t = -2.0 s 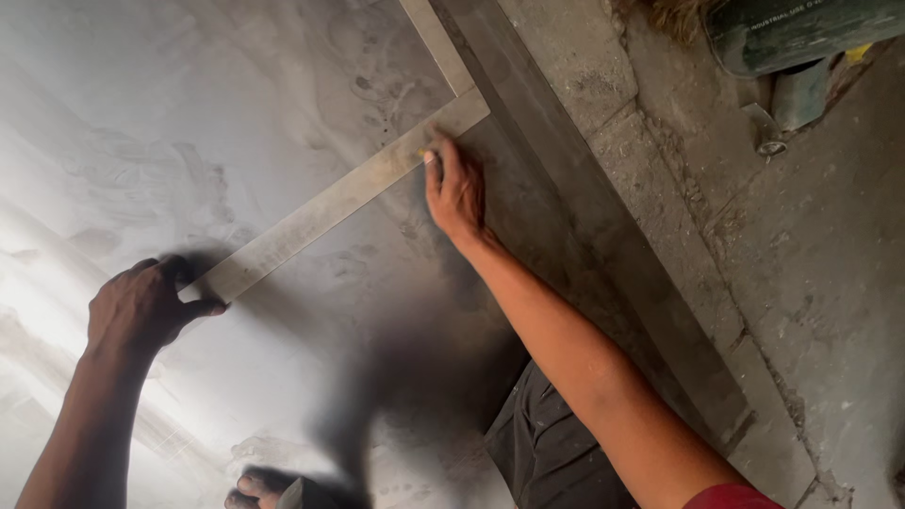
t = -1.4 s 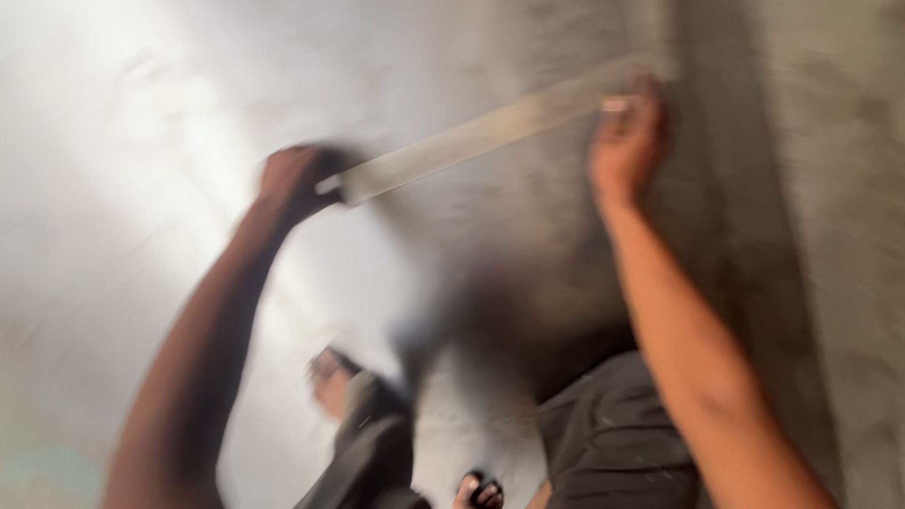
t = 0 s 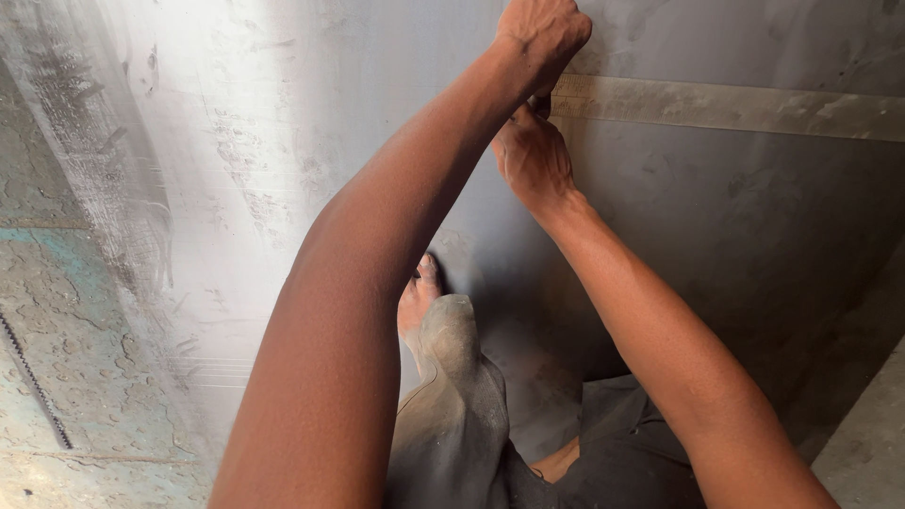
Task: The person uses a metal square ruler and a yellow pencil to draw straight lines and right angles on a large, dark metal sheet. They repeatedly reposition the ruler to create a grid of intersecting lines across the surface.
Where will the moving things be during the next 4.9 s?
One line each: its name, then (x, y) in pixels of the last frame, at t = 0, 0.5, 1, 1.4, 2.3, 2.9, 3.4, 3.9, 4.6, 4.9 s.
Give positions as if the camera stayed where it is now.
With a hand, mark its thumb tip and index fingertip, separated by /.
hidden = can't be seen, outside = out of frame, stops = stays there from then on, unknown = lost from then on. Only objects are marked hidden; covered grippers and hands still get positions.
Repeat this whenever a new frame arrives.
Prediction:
metal L-shaped square ruler: (679, 105) (678, 107) (313, 87) (303, 85) (370, 72) (342, 62) (329, 45) (309, 73) (386, 85) (381, 90)
yellow pencil: hidden (526, 217) (575, 59) (523, 35) (546, 13) outside outside (515, 19) (643, 88) (598, 102)
left hand: (539, 109)/(542, 63) (531, 121)/(521, 86) (237, 118)/(198, 63) (242, 104)/(202, 67) (244, 95)/(208, 51) (234, 72)/(95, 35) (228, 71)/(105, 47) (195, 78)/(82, 14) (322, 98)/(298, 68) (311, 106)/(302, 75)
right hand: (487, 117)/(488, 106) (522, 222)/(530, 212) (533, 89)/(559, 42) (478, 72)/(503, 30) (501, 55)/(539, 10) (511, 36)/outside (507, 22)/outside (456, 44)/outside (627, 86)/(636, 47) (564, 151)/(566, 139)

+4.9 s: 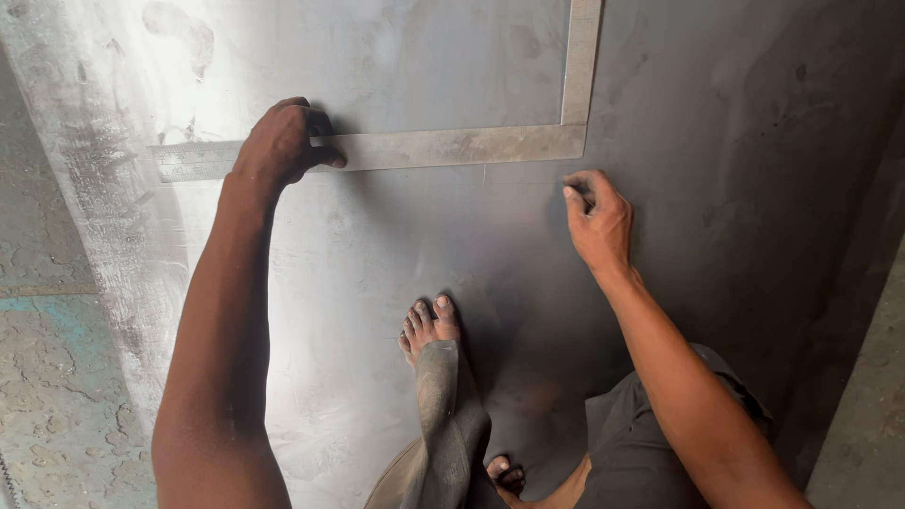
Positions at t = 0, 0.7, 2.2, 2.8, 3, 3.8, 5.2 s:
metal L-shaped square ruler: (403, 148) (407, 148) (410, 146) (330, 195) (332, 196) (315, 197) (426, 190)
yellow pencil: (595, 151) (518, 178) hidden (566, 206) (559, 226) (521, 195) (626, 262)
left hand: (341, 165)/(332, 139) (343, 158)/(336, 131) (355, 157)/(345, 133) (323, 191)/(282, 192) (326, 194)/(284, 199) (316, 192)/(279, 188) (400, 206)/(397, 187)
right hand: (569, 192)/(570, 182) (508, 182)/(512, 171) (501, 239)/(503, 233) (565, 203)/(571, 197) (567, 224)/(573, 212) (527, 211)/(531, 199) (611, 230)/(599, 242)

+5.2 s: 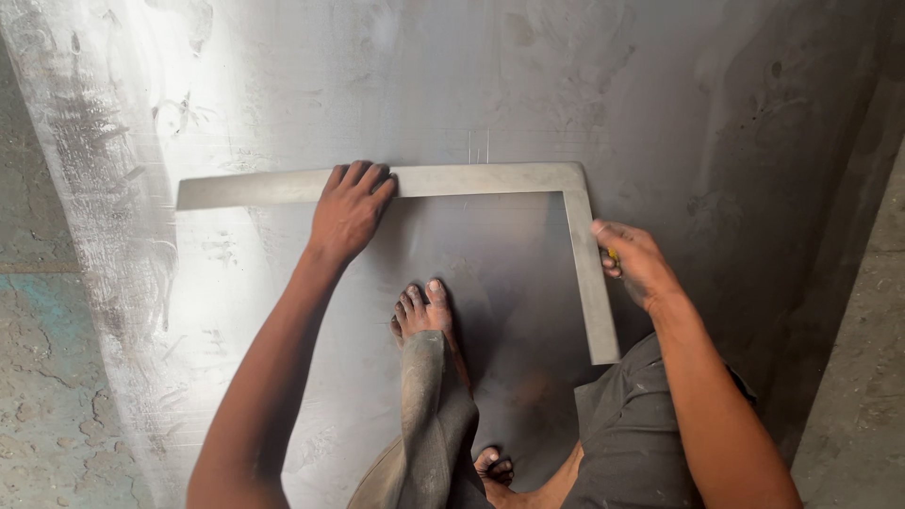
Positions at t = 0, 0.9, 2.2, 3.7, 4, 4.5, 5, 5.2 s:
metal L-shaped square ruler: (417, 181) (433, 171) (433, 172) (434, 179) stops
yellow pencil: (612, 256) hidden (564, 155) hidden hidden hidden (450, 161) (524, 161)
left hand: (391, 195)/(388, 176) (418, 188)/(400, 151) (423, 188)/(404, 155) (421, 197)/(402, 161) stops
right hand: (598, 224)/(586, 237) (556, 185)/(566, 148) (570, 161)/(559, 150) (555, 200)/(567, 166) (555, 202)/(568, 166) (558, 198)/(569, 166) (458, 164)/(455, 159) (524, 166)/(514, 160)

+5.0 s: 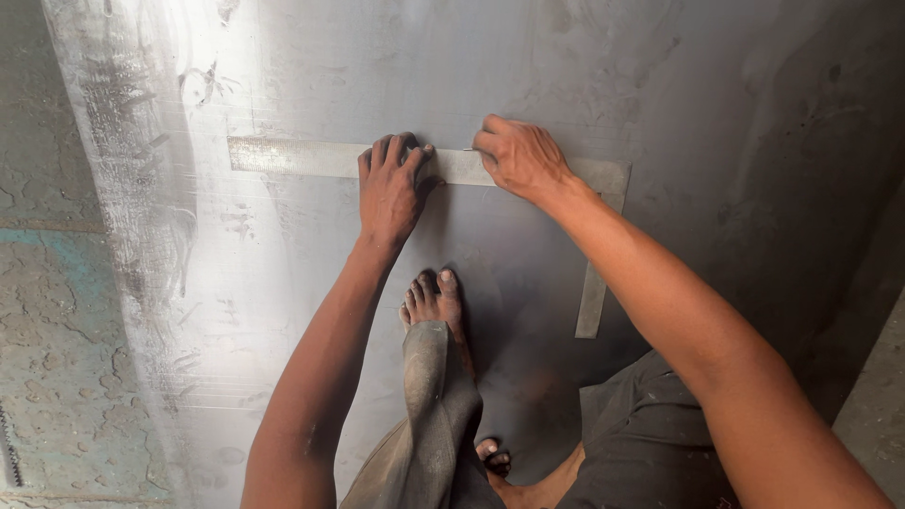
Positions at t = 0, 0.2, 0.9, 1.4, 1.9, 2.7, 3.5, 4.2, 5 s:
metal L-shaped square ruler: (450, 167) (452, 166) (456, 193) (442, 189) (490, 283) (529, 270) (714, 432) (700, 451) (687, 458)
yellow pencil: (474, 148) (551, 154) (715, 179) hidden hidden hidden hidden hidden hidden
left hand: (439, 182)/(427, 148) (440, 183)/(429, 149) (420, 215)/(412, 174) (357, 236)/(312, 193) (515, 385)/(509, 362) (407, 353)/(388, 340) (685, 495)/(672, 479) (714, 432)/(705, 382) (705, 429)/(702, 381)
right hand: (482, 153)/(479, 147) (550, 159)/(540, 152) (713, 191)/(716, 183) (754, 309)/(774, 306) (781, 302)/(779, 293) (658, 485)/(684, 481) outside outside outside

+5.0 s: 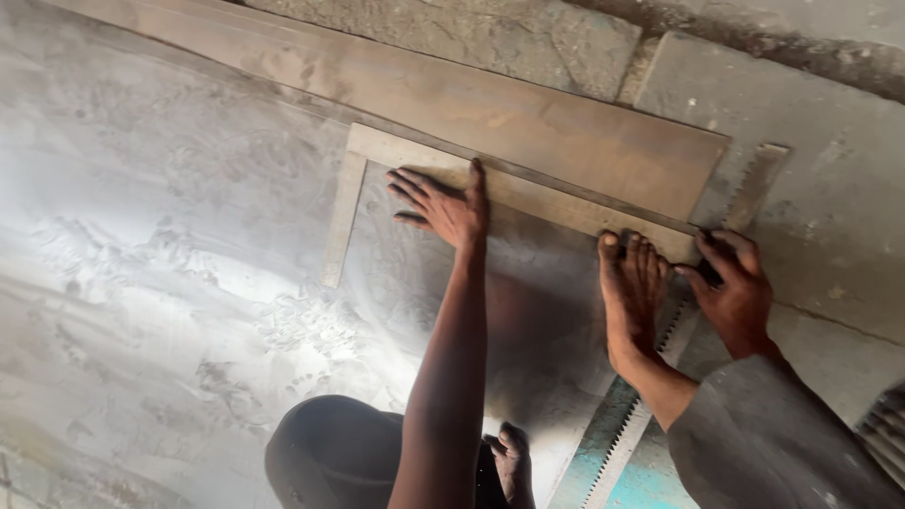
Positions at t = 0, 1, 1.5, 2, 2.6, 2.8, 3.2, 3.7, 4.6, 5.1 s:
yellow pencil: hidden hidden hidden hidden (667, 148) (547, 133) hidden hidden hidden (754, 264)
left hand: (479, 161)/(394, 170) (467, 165)/(400, 167) (469, 165)/(400, 167) (475, 162)/(403, 166) (480, 161)/(407, 164) stops
right hand: (679, 270)/(700, 237) (679, 278)/(702, 249) (679, 276)/(703, 247) (682, 275)/(706, 247) (657, 164)/(653, 151) (564, 148)/(548, 130) (442, 138)/(416, 134) (769, 263)/(724, 238) (460, 145)/(439, 141) (767, 285)/(765, 257)

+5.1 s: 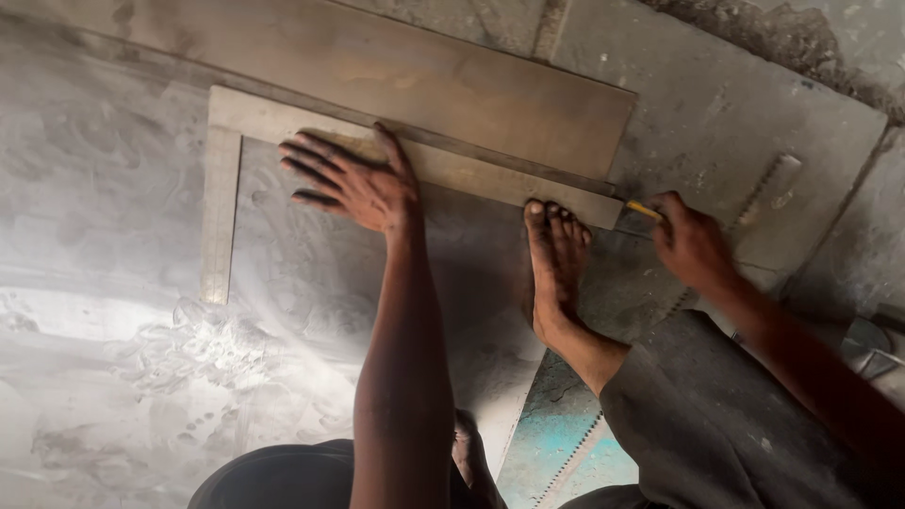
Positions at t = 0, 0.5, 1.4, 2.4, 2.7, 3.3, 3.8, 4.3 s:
yellow pencil: (645, 211) (619, 229) (619, 229) (619, 232) (631, 217) (364, 88) hidden hidden
right hand: (656, 228)/(654, 204) (597, 227)/(622, 199) (600, 228)/(621, 201) (606, 232)/(624, 201) (611, 220)/(634, 189) (387, 92)/(362, 78) (324, 84)/(282, 84) (559, 167)/(501, 161)

